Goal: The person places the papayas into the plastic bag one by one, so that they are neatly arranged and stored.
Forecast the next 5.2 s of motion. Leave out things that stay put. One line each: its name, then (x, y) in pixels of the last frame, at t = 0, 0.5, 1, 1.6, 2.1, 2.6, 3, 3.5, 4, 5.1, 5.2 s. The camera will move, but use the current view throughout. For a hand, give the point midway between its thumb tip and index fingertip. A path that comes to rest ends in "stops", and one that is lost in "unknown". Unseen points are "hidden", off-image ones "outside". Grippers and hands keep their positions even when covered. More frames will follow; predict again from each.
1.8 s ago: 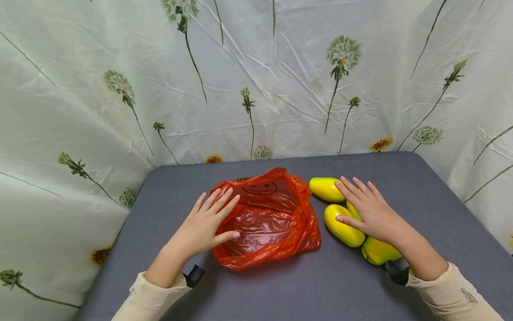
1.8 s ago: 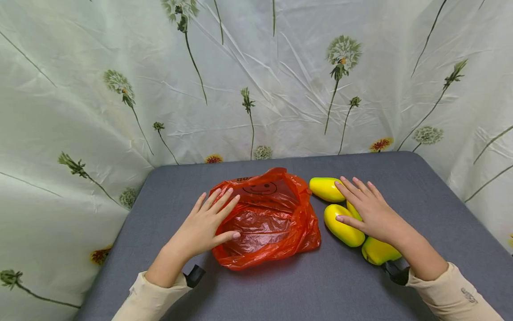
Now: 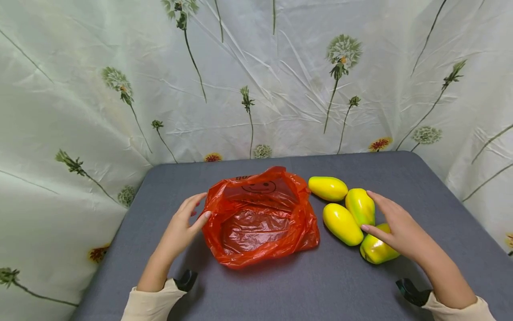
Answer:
yellow papaya: (380, 246) (380, 246) (383, 243) (391, 242) (382, 220) (341, 205) (289, 204) (243, 217) (240, 231) stops
right hand: (364, 210) (389, 222) (394, 235) (404, 235) (399, 217) (357, 200) (301, 195) (252, 205) (243, 223) stops

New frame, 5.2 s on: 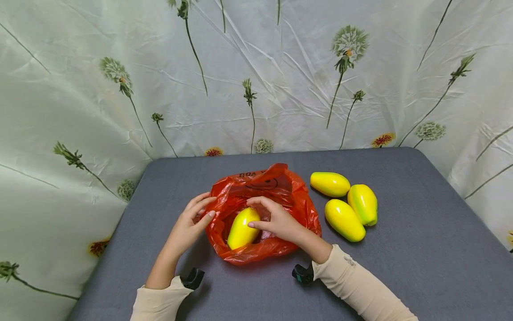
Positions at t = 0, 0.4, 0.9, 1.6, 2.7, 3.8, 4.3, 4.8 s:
yellow papaya: (345, 220) (345, 220) (345, 220) (345, 220) (343, 217) (341, 207) (318, 197) (276, 193)
right hand: (245, 215) (256, 209) (295, 206) (345, 217) (348, 225) (350, 219) (327, 208) (286, 204)

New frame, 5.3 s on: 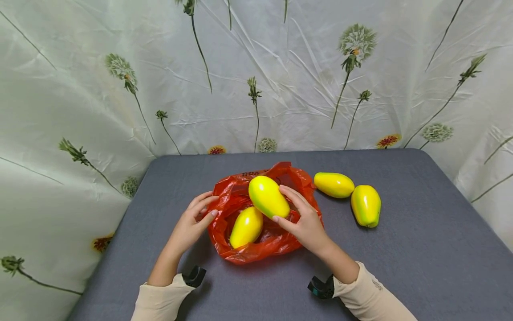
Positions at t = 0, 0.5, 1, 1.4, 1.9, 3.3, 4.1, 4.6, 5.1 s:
yellow papaya: (269, 198) (279, 208) (279, 215) (280, 216) stops
yellow papaya: (366, 206) (366, 206) (366, 206) (366, 206) (366, 206) (367, 203) (370, 197) (364, 188) (328, 180)
right hand: (274, 204) (283, 213) (282, 219) (283, 218) (300, 210) (369, 203) (373, 197) (367, 190) (332, 185)

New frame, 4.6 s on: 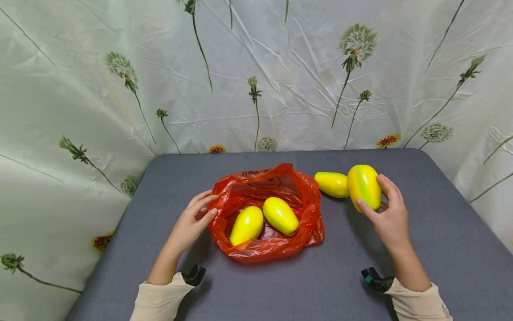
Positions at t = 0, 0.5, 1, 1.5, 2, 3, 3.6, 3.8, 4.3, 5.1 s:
yellow papaya: (364, 187) (328, 179) (282, 188) (261, 197) (257, 197) (252, 192) stops
right hand: (367, 189) (332, 184) (282, 192) (258, 196) (256, 194) (255, 195) (261, 194) (268, 194) (306, 183) (340, 178)

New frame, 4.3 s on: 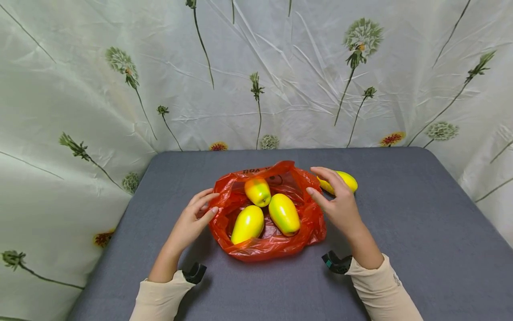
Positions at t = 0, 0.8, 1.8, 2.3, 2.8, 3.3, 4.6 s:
yellow papaya: (341, 182) (337, 183) (346, 167) (332, 162) (289, 182) (282, 189) hidden
right hand: (308, 182) (343, 176) (354, 171) (343, 168) (297, 188) (285, 193) unknown

